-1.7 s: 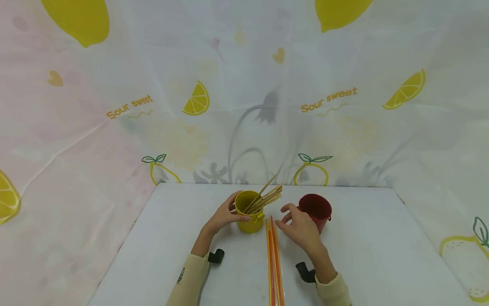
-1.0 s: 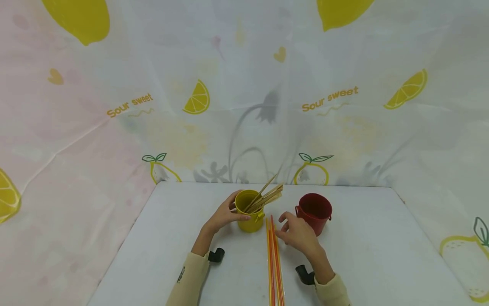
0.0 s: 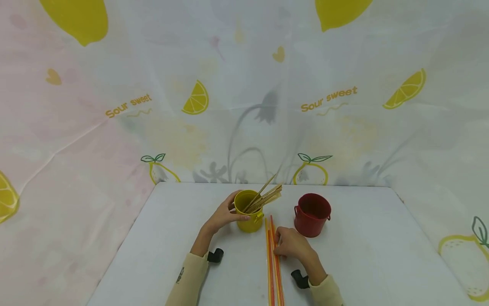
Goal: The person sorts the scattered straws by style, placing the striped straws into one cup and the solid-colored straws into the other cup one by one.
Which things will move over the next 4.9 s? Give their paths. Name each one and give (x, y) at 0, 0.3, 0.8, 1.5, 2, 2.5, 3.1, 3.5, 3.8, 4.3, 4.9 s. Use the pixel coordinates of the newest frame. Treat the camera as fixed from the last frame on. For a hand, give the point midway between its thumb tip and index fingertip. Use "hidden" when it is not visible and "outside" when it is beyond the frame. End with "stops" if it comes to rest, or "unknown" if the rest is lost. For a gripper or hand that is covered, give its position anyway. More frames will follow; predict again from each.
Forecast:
red plastic straw: (277, 259) (277, 260) (281, 261) (282, 262) (286, 271) (283, 268) (283, 266) (290, 270) (298, 268) (318, 269) (336, 269)
left hand: (243, 205) (243, 204) (242, 199) (272, 214) (292, 215) (304, 204) (311, 207) stops
right hand: (272, 249) (273, 250) (274, 250) (274, 250) (274, 253) (274, 253) (274, 254) (280, 256) (290, 264) (313, 269) (324, 263)

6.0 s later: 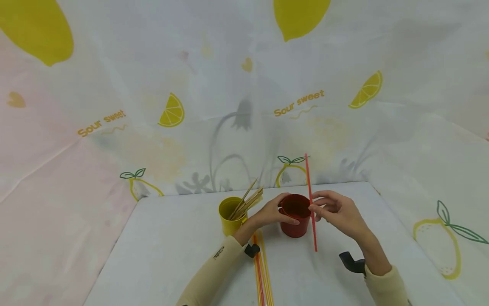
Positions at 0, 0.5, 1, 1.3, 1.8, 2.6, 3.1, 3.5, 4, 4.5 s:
red plastic straw: (311, 202) (321, 179) (315, 186) (314, 192) (314, 201) (319, 210) stops
right hand: (309, 205) (317, 185) (310, 194) (309, 200) (308, 210) (306, 213) (305, 220) (296, 241) (279, 264) (268, 276)

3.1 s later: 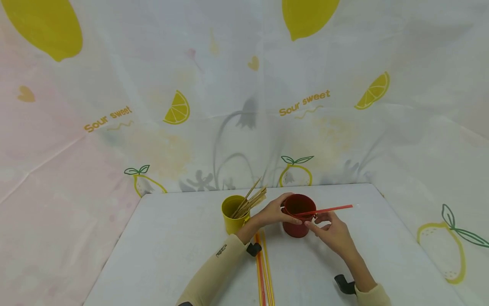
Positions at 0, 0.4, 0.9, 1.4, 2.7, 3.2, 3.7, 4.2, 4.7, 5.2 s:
yellow plastic straw: (269, 270) (269, 270) (269, 270) (269, 270) (284, 269) (292, 272) (304, 273) (312, 269) (321, 246) (320, 204)
right hand: (308, 220) (299, 241) (281, 264) (270, 275) (282, 276) (294, 282) (310, 286) (316, 279) (315, 246) (318, 214)

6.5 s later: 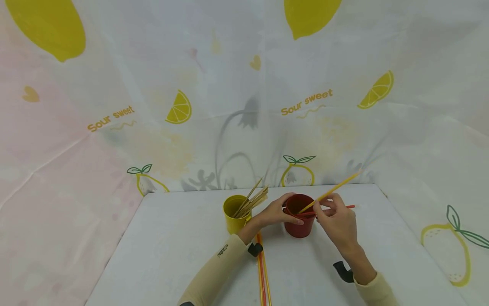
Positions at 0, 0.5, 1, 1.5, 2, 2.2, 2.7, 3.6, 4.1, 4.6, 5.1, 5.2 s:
yellow plastic straw: (328, 193) (320, 200) (318, 202) (318, 209) (320, 217) stops
right hand: (315, 203) (308, 209) (307, 212) (306, 213) (308, 212) (310, 213) (310, 219) (295, 247) (285, 261) (276, 273) (269, 283) (268, 284)

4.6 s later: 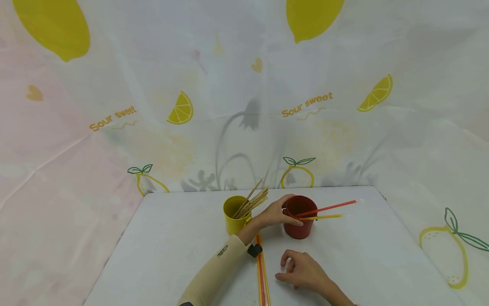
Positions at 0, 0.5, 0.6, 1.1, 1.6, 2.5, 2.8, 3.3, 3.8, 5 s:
yellow plastic straw: (265, 272) (265, 272) (265, 272) (268, 271) (277, 270) (298, 277) (308, 283) (316, 273) (319, 248) (346, 205)
right hand: (275, 274) (269, 283) (267, 284) (268, 287) (277, 282) (306, 295) (319, 301) (329, 294) (321, 261) (318, 215)

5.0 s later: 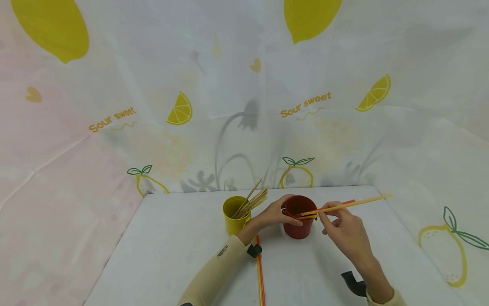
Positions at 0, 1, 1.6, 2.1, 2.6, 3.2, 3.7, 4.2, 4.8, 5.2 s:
yellow plastic straw: (345, 205) (332, 209) (325, 211) stops
right hand: (317, 214) (310, 216) (311, 213) (308, 214) (312, 218) (296, 235) (280, 258) (271, 276) (264, 286) (261, 283)

